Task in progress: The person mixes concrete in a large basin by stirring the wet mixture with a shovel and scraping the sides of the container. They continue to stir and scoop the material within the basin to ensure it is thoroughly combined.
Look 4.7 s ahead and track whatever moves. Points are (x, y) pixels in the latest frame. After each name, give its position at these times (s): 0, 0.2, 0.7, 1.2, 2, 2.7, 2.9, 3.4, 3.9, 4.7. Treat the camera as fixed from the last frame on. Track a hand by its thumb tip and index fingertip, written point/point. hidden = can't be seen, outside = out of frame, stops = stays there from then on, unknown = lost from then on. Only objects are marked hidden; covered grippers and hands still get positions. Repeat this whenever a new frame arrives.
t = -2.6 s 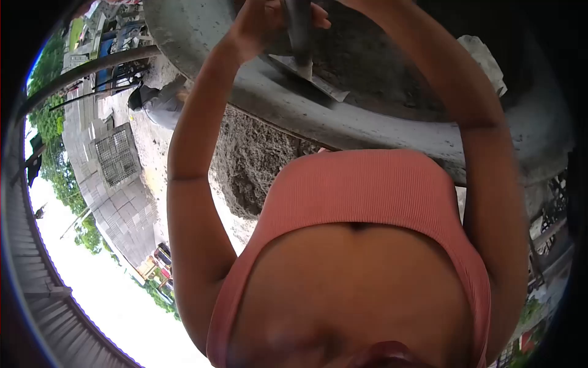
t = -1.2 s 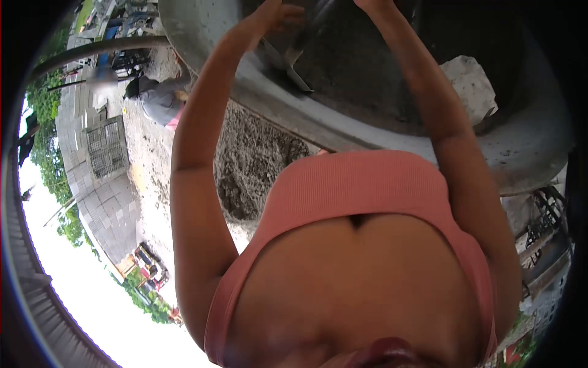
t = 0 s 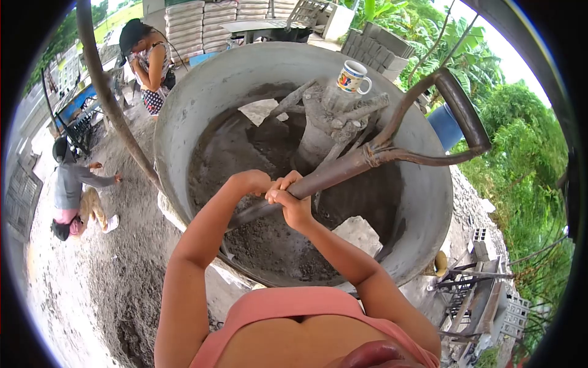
rusty metal shovel with D-handle: (317, 180) (323, 187) (323, 186) (323, 188) (325, 199) stops
left hand: (271, 193)/(261, 195) (271, 190)/(260, 195) (266, 186)/(255, 194) (265, 186)/(253, 196) (267, 187)/(258, 194) (266, 186)/(258, 196) (267, 189)/(259, 193) (265, 193)/(254, 197) (264, 189)/(255, 195) (253, 195)/(258, 190)
right hand: (274, 192)/(285, 189) (281, 196)/(292, 193) (285, 194)/(295, 191) (282, 197)/(292, 194) (284, 202)/(293, 198) (284, 200)/(294, 199) stops

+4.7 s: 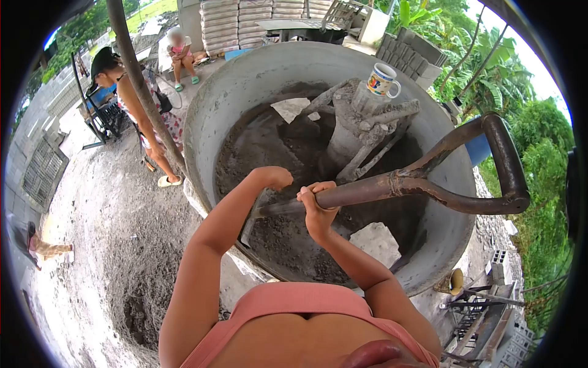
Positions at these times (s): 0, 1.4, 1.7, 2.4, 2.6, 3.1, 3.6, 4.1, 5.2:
rusty metal shovel with D-handle: (342, 195) (342, 195) (341, 195) (339, 197) (340, 197) (336, 203) (314, 173) (353, 180) (345, 178)
left hand: (277, 189)/(282, 184) (284, 186)/(293, 182) (291, 183)/(293, 181) (280, 187)/(282, 187) (277, 188)/(275, 188) (276, 190)/(274, 189) (276, 186)/(277, 185) (289, 189)/(292, 186) (276, 189)/(281, 183)
right hand: (304, 190)/(316, 191) (305, 190)/(316, 191) (304, 190)/(316, 191) (302, 192)/(315, 192) (303, 193)/(316, 193) (293, 198)/(305, 199) (287, 184)/(293, 184) (323, 183)/(327, 191) (316, 180)/(324, 182)

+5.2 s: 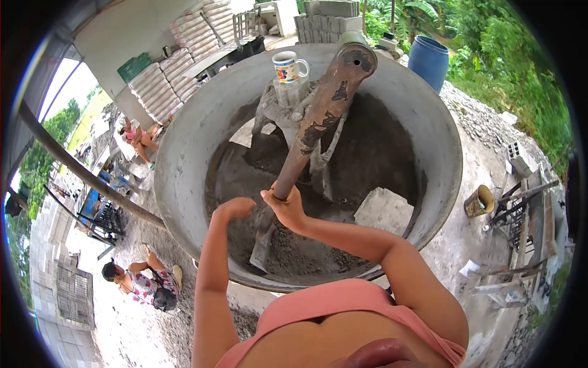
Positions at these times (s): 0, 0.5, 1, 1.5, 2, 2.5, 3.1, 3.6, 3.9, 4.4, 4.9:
left hand: (251, 215)/(255, 207) (249, 215)/(254, 208) (251, 214)/(251, 210) (252, 209)/(251, 209) (256, 205)/(255, 206) (259, 204)/(258, 203) (248, 211)/(249, 208) (242, 209)/(241, 205) (244, 206)/(246, 201) stops

